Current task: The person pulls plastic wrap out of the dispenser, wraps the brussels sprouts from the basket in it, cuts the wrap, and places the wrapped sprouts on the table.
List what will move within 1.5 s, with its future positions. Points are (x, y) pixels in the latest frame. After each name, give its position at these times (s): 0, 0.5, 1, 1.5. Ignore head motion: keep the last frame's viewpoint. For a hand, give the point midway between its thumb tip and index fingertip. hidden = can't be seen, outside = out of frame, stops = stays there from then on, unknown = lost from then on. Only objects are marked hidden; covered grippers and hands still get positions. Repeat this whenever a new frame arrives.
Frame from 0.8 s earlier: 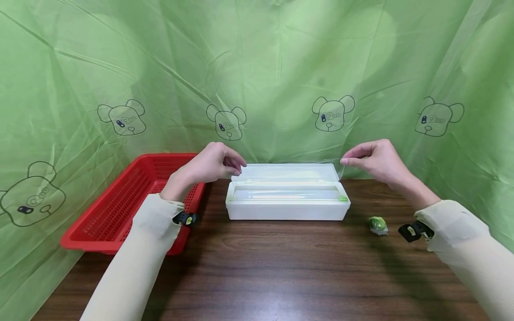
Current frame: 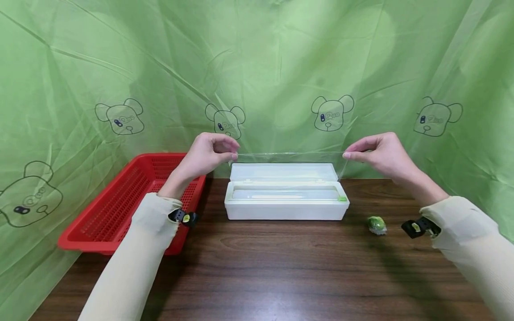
left hand: (236, 154) (236, 147) (233, 153) (232, 142)

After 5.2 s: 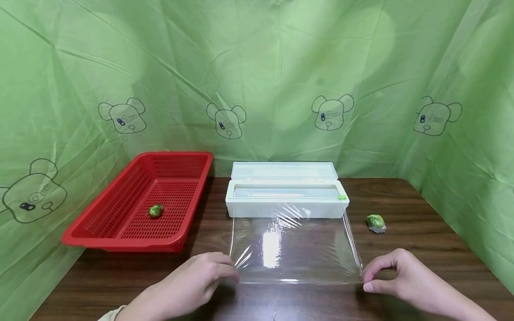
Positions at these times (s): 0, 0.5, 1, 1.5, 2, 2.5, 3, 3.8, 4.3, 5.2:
green brussels sprout: (156, 211) (156, 211) (156, 211) (156, 211) (156, 211) (156, 211) (156, 211) (156, 211) (156, 211) (166, 203)
left hand: (227, 281) (235, 286) (237, 292) (238, 281) (237, 265) (234, 265) (234, 267) (164, 176) (155, 200) (165, 205)
right hand: (367, 290) (356, 295) (353, 296) (351, 284) (347, 268) (347, 267) (345, 264) (345, 263) (342, 260) (341, 259)

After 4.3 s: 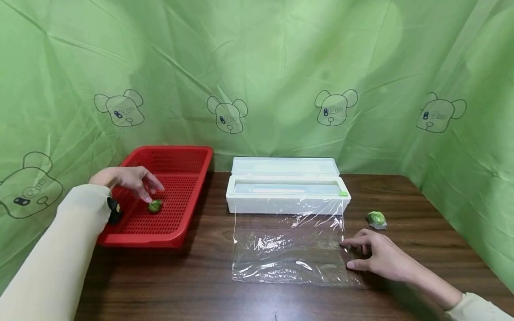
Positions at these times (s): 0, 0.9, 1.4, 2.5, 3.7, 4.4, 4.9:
green brussels sprout: (155, 206) (166, 200) (168, 198) (181, 180) (248, 223) (288, 257) (293, 260)
left hand: (154, 196) (164, 201) (164, 199) (177, 181) (248, 227) (288, 261) (293, 265)

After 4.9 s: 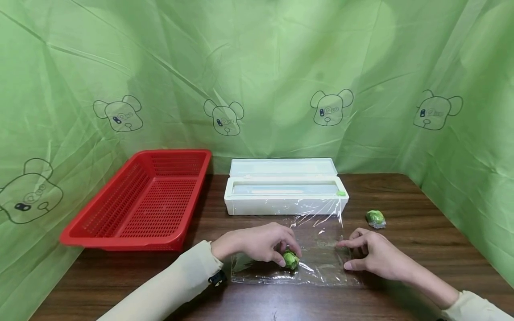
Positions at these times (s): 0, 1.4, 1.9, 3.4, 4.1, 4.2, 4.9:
clear plastic wrap sheet: (296, 243) (296, 243) (289, 246) (289, 240) (287, 235) stops
green brussels sprout: (290, 260) (290, 262) (290, 262) (290, 262) (288, 251) stops
left hand: (291, 265) (275, 269) (245, 293) (241, 272) (242, 256) (243, 255) (280, 262)
right hand: (339, 259) (333, 292) (335, 291) (336, 270) (327, 255) (327, 253) (322, 251)

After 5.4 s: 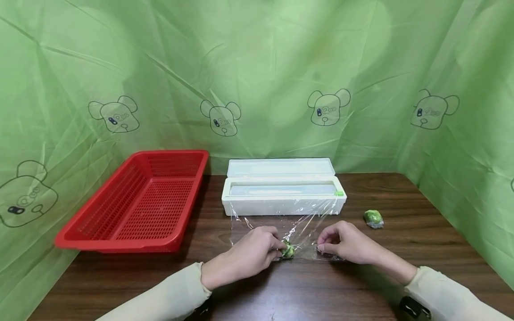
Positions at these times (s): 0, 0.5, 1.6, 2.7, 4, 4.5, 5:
clear plastic wrap sheet: (288, 233) (287, 232) (284, 229) (283, 226) (284, 223) stops
green brussels sprout: (288, 251) (287, 250) (283, 248) (282, 241) (281, 233) (282, 229) (282, 228)
left hand: (283, 253) (284, 253) (280, 246) (280, 244) (281, 237) (281, 231) (281, 228)
right hand: (318, 251) (302, 253) (285, 251) (283, 245) (282, 234) stops

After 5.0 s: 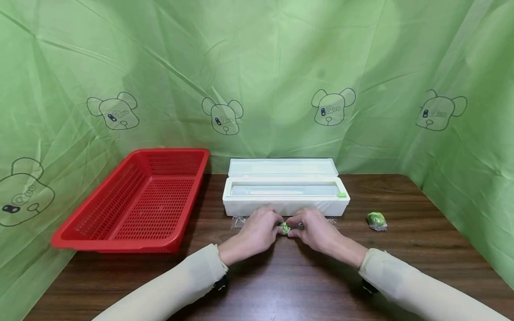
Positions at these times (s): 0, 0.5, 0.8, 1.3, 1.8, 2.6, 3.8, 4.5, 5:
clear plastic wrap sheet: (285, 221) (285, 221) (285, 220) (285, 220) (285, 220) (299, 225) stops
left hand: (283, 230) (278, 230) (279, 227) (279, 226) (279, 227) (274, 214) (331, 199) (343, 193) (347, 196)
right hand: (285, 232) (286, 229) (286, 228) (286, 228) (287, 229) (328, 206) (342, 195) (337, 195) (338, 197)

